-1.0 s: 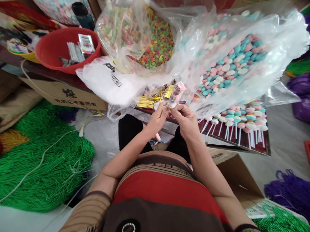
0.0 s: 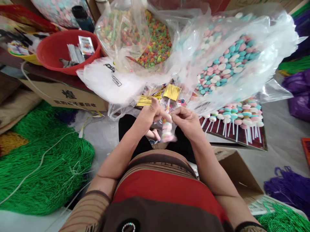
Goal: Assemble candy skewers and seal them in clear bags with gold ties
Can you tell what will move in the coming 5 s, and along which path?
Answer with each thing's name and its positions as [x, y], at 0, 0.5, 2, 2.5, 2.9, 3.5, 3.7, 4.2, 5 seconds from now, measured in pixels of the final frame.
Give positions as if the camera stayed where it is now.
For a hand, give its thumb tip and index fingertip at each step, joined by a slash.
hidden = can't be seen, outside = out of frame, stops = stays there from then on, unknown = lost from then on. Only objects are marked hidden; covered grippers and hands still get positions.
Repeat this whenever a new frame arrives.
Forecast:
bagged pink-topped candy skewer: [167, 129] [176, 129] hidden hidden hidden hidden hidden hidden hidden
pink and blue candy skewer: hidden hidden hidden [205, 100] [197, 102] [198, 101] [201, 103] [198, 104] [195, 106]
clear printed candy bag: hidden hidden [178, 103] [180, 110] [179, 115] [179, 112] [180, 115] [177, 115] [176, 113]
left hand: [156, 97]/[166, 121] [180, 130]/[182, 131] [171, 104]/[170, 105] [180, 109]/[179, 112] [181, 116]/[177, 111] [180, 112]/[176, 115] [180, 111]/[174, 116] [178, 106]/[171, 117] [172, 103]/[167, 116]
right hand: [170, 115]/[172, 119] [183, 125]/[182, 129] unknown

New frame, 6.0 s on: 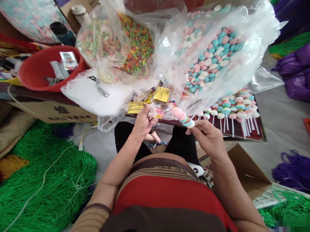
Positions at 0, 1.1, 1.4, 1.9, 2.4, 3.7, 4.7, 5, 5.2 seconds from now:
pink and blue candy skewer: [184, 118] [185, 120] [202, 106] [170, 113] [192, 104] [182, 123] [171, 114] [170, 115] [166, 111]
clear printed candy bag: [156, 113] [163, 115] [164, 116] [171, 125] [158, 112] [165, 117] [166, 104] [166, 103] [165, 107]
left hand: [144, 97]/[148, 114] [154, 106]/[154, 117] [156, 107]/[156, 118] [169, 119]/[161, 126] [155, 105]/[154, 119] [161, 110]/[157, 117] [172, 112]/[173, 112] [174, 103]/[173, 106] [176, 109]/[176, 114]
right hand: [190, 127]/[189, 127] [197, 125]/[194, 127] [190, 118]/[190, 121] [167, 125]/[172, 127] [189, 119]/[184, 124] [199, 129]/[196, 129] [177, 129]/[174, 128] [176, 129]/[173, 128] [176, 129]/[171, 128]

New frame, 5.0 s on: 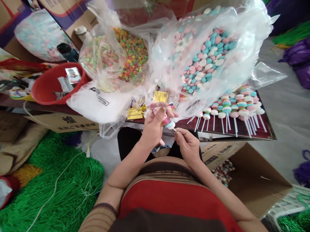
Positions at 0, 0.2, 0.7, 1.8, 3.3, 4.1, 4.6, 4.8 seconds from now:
pink and blue candy skewer: [166, 119] [162, 116] [162, 111] [156, 104] [159, 115] [128, 105] [134, 102] [145, 105]
clear printed candy bag: [159, 108] [159, 112] [159, 107] [156, 102] [160, 114] [128, 103] [134, 101] [145, 103]
left hand: [165, 108]/[166, 110] [169, 114]/[171, 118] [157, 111]/[165, 99] [163, 111]/[167, 115] [156, 123]/[154, 126] [131, 106]/[135, 113] [139, 107]/[142, 113] [151, 108]/[150, 117]
right hand: [174, 132]/[172, 131] [173, 132]/[169, 131] [172, 131]/[167, 134] [166, 128]/[165, 136] [153, 116]/[154, 115] [147, 104]/[145, 106] [149, 101]/[152, 103] [150, 111]/[152, 112]

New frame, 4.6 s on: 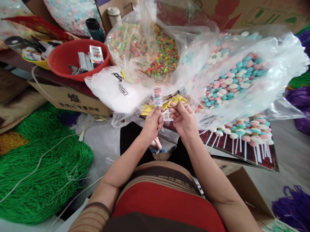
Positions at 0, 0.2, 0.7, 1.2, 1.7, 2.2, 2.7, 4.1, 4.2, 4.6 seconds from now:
pink and blue candy skewer: [158, 99] [169, 105] [175, 106] [181, 110] [190, 120] [184, 109] [182, 122] [171, 153] [182, 157] [218, 172]
clear printed candy bag: [158, 97] [170, 103] [176, 103] [183, 108] [191, 118] [185, 107] [182, 124] [171, 155] [182, 159] [216, 172]
gold twist tie: [169, 108] [170, 114] [172, 116] [175, 120] [181, 127] [176, 117] [183, 113] [185, 145] hidden hidden
left hand: [163, 105]/[162, 112] [174, 110]/[169, 118] [175, 112]/[169, 123] [176, 117]/[171, 125] [184, 128]/[178, 135] [177, 115]/[176, 113] [184, 136]/[180, 145] [186, 144]/[179, 151] [186, 146]/[179, 149] [197, 148]/[200, 142]
right hand: [178, 102]/[177, 105] [174, 113]/[174, 114] [174, 117]/[174, 119] [175, 120]/[177, 123] [180, 129]/[177, 127] [176, 120]/[174, 124] [183, 116]/[184, 118] [184, 139]/[181, 140] [185, 138]/[182, 141] [229, 167]/[226, 168]

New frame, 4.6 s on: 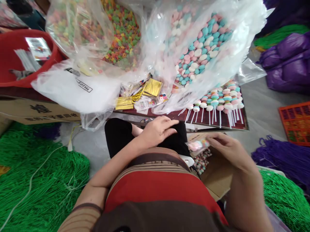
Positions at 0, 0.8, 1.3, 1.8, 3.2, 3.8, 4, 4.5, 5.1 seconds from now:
clear printed candy bag: hidden [158, 100] [158, 100] [161, 106] [166, 115] [161, 105] [159, 103] [165, 111] [168, 115]
multicolored blue-topped candy skewer: hidden hidden hidden hidden hidden [234, 98] [233, 99] [216, 111] [196, 119]
left hand: [174, 130]/[177, 123] [149, 97]/[151, 99] [151, 99]/[150, 99] [155, 102]/[155, 105] [166, 112]/[163, 116] [162, 106]/[159, 107] [160, 104]/[158, 106] [164, 108]/[162, 111] [165, 111]/[164, 114]
right hand: [206, 139]/[205, 140] [194, 126]/[189, 124] [178, 109]/[174, 107] [169, 98]/[167, 95] [181, 107]/[180, 122] [237, 103]/[233, 106] [238, 107]/[232, 110] [230, 125]/[230, 120] [218, 125]/[212, 123]

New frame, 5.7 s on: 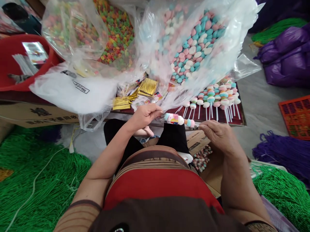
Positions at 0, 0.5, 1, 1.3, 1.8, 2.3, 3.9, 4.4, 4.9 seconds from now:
clear printed candy bag: [166, 117] [156, 94] [150, 87] [141, 90] [160, 90] [141, 88] [151, 90] [148, 95] [147, 93]
multicolored blue-topped candy skewer: [180, 121] [174, 111] [169, 110] [161, 109] [165, 100] [152, 102] [153, 93] [150, 97] [148, 95]
left hand: [164, 111]/[162, 114] [161, 101]/[159, 115] [167, 108]/[165, 106] [164, 96]/[163, 100] [168, 110]/[168, 99] [161, 92]/[158, 98] [163, 106]/[162, 113] [166, 111]/[160, 119] [160, 99]/[163, 100]
right hand: [199, 125]/[197, 130] [188, 123]/[185, 129] [179, 123]/[173, 123] [173, 122]/[167, 124] [170, 120]/[165, 119] [165, 122]/[159, 124] [164, 116]/[159, 119] [163, 116]/[159, 107] [160, 120]/[156, 112]

